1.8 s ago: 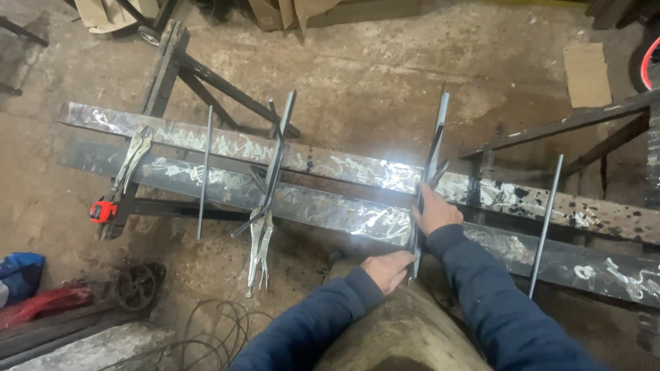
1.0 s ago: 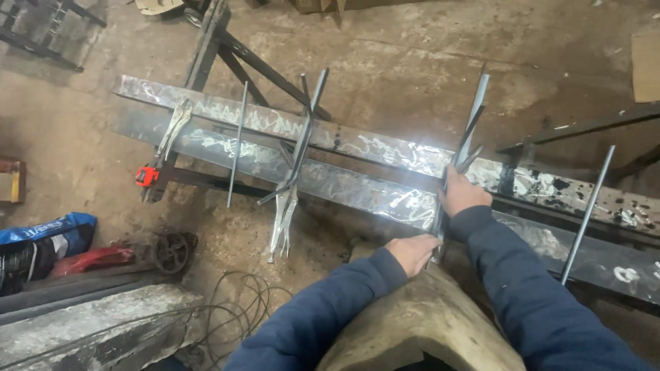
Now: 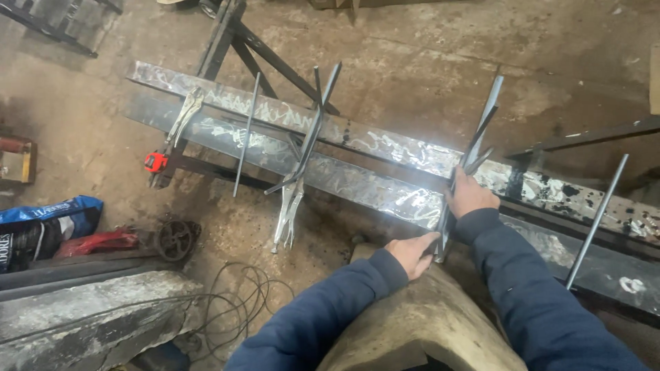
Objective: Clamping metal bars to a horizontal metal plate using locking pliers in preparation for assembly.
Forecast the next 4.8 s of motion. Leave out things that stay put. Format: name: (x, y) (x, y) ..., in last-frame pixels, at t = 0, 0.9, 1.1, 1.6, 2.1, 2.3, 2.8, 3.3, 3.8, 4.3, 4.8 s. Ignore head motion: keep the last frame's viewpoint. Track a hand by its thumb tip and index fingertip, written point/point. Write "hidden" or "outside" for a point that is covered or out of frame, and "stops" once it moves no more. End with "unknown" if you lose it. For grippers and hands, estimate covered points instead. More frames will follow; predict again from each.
silver locking pliers: (186, 113) (186, 113) (186, 113) (186, 113) (186, 113) (201, 112) (204, 117) (155, 127) (294, 278) (322, 287) (363, 332)
dark U-shaped bent metal rod: (456, 187) (456, 188) (455, 186) (459, 192) (491, 198) (507, 194) (488, 192) (481, 194) (470, 177) (475, 174) (462, 185)
left hand: (431, 258)/(439, 233) (428, 259)/(434, 231) (429, 259)/(435, 232) (409, 248)/(411, 220) (243, 149)/(233, 140) (217, 133)/(202, 130) (219, 140)/(203, 126) (176, 148)/(163, 146) (308, 285)/(306, 271) (337, 301)/(336, 293) (376, 328)/(373, 322)
right hand: (446, 193)/(458, 167) (447, 193)/(460, 166) (445, 192)/(460, 165) (451, 195)/(465, 168) (485, 203)/(501, 175) (499, 199)/(515, 175) (479, 200)/(497, 172) (470, 201)/(485, 171) (461, 187)/(476, 166) (461, 185)/(475, 162) (473, 170)/(478, 160)

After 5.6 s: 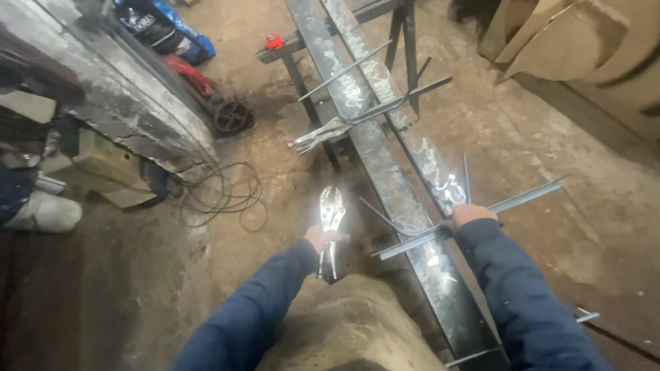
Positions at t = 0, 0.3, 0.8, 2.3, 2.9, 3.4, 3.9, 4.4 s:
silver locking pliers: (330, 225) (349, 208) (354, 208) (335, 226) (335, 231) (336, 232) (340, 235) (330, 250)
dark U-shaped bent metal rod: (430, 229) (431, 218) (429, 208) (436, 215) (437, 214) (438, 213) (437, 211) (434, 205)
left hand: (341, 237)/(342, 239) (358, 220)/(358, 222) (363, 222)/(364, 223) (343, 234)/(347, 233) (342, 240)/(347, 239) (343, 241)/(347, 240) (343, 246)/(346, 245) (336, 271)/(341, 270)
right hand: (445, 222)/(458, 217) (446, 215)/(458, 212) (456, 194)/(469, 180) (466, 197)/(476, 189) stops

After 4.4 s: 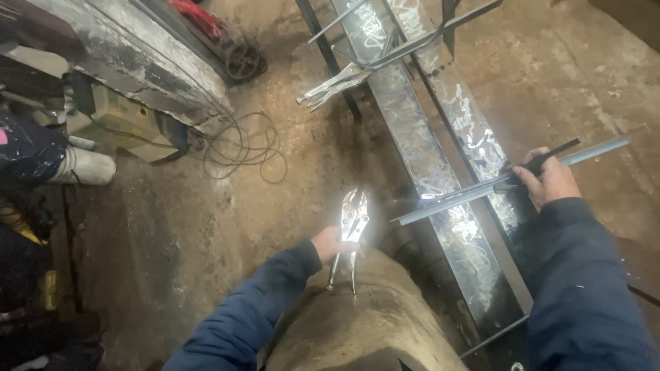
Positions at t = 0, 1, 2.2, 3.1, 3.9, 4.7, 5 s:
silver locking pliers: (351, 231) (339, 221) (364, 180) (368, 184) (361, 206) (371, 206) (368, 194)
dark U-shaped bent metal rod: (474, 187) (466, 189) (348, 141) (348, 141) (348, 141) (411, 106) (414, 118)
left hand: (356, 245)/(362, 243) (346, 234)/(350, 237) (377, 189)/(388, 183) (380, 196)/(390, 187) (372, 208)/(376, 210) (381, 209)/(382, 209) (380, 198)/(382, 198)
right hand: (516, 171)/(527, 163) (507, 164)/(517, 153) (393, 242)/(387, 247) (390, 249)/(387, 254) (511, 137)/(529, 153) (502, 156)/(524, 169) (503, 162)/(510, 161)

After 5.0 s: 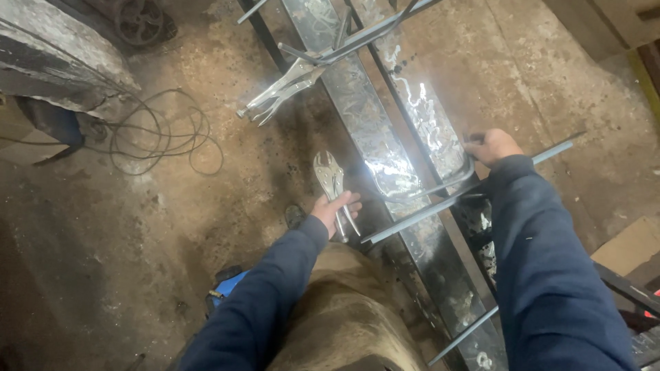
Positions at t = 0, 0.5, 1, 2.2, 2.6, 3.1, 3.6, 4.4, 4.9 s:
silver locking pliers: (333, 190) (337, 193) (364, 223) (363, 260) (351, 258) (365, 279) (372, 255) (374, 249) (369, 246)
dark U-shaped bent metal rod: (433, 189) (479, 241) (531, 288) (511, 267) (499, 253) (482, 243) (480, 235) (470, 225) (464, 222)
left hand: (347, 195)/(348, 192) (352, 206)/(355, 193) (380, 244)/(389, 225) (356, 285)/(375, 271) (333, 272)/(338, 280) (355, 304)/(386, 299) (363, 280)/(392, 269) (372, 266)/(388, 263) (366, 262)/(378, 260)
right hand: (466, 147)/(471, 144) (480, 154)/(482, 140) (482, 177)/(496, 170) (479, 177)/(492, 170) (478, 177)/(491, 170) (478, 177)/(490, 170) (479, 177)/(492, 171) (477, 181)/(490, 175) (476, 182)/(489, 177)

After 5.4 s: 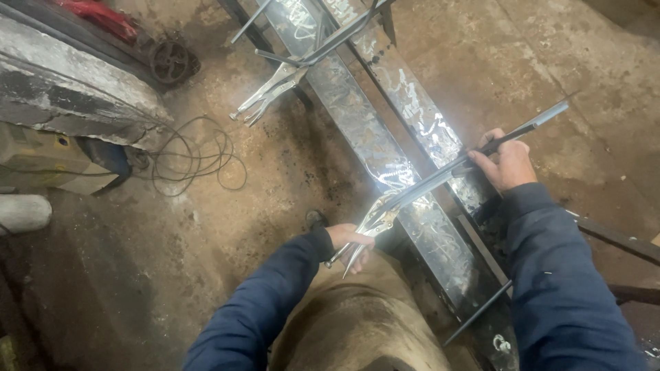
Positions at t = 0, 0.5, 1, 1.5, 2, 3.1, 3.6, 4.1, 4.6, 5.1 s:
dark U-shaped bent metal rod: (431, 177) (431, 178) (432, 178) (447, 182) stops
right hand: (471, 154)/(484, 148) (473, 156)/(485, 148) (474, 156)/(487, 147) (482, 185)/(516, 177) (342, 274)/(336, 274) (336, 255)/(333, 264) (336, 257)/(331, 258) (344, 259)/(336, 259) (332, 259)/(330, 251) (331, 254)/(324, 253)

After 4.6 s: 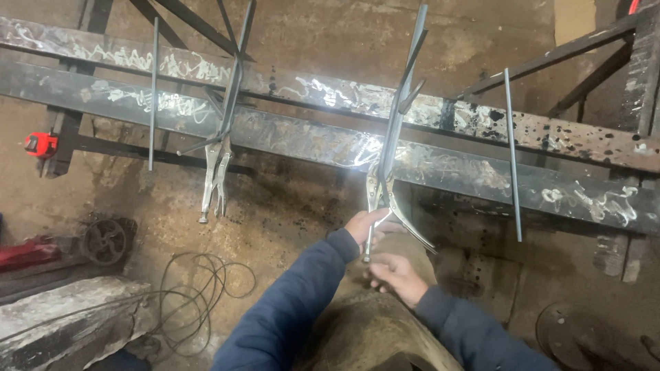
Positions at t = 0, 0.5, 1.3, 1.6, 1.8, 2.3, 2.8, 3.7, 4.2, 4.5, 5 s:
left hand: (385, 209)/(393, 218) (385, 209)/(391, 218) (384, 209)/(401, 210) (383, 209)/(403, 204) (381, 217)/(400, 205) (383, 222)/(400, 207) (388, 219)/(402, 205) (388, 219)/(402, 211) (388, 210)/(398, 212) stops
right hand: (376, 263)/(368, 260) (371, 261)/(365, 266) (423, 243)/(415, 232) (431, 223)/(422, 210) (426, 139)/(438, 122) (390, 89)/(406, 81) (390, 90)/(398, 82) (389, 93)/(398, 82) (389, 92)/(397, 82) (389, 91)/(398, 82) (387, 98)/(404, 72)

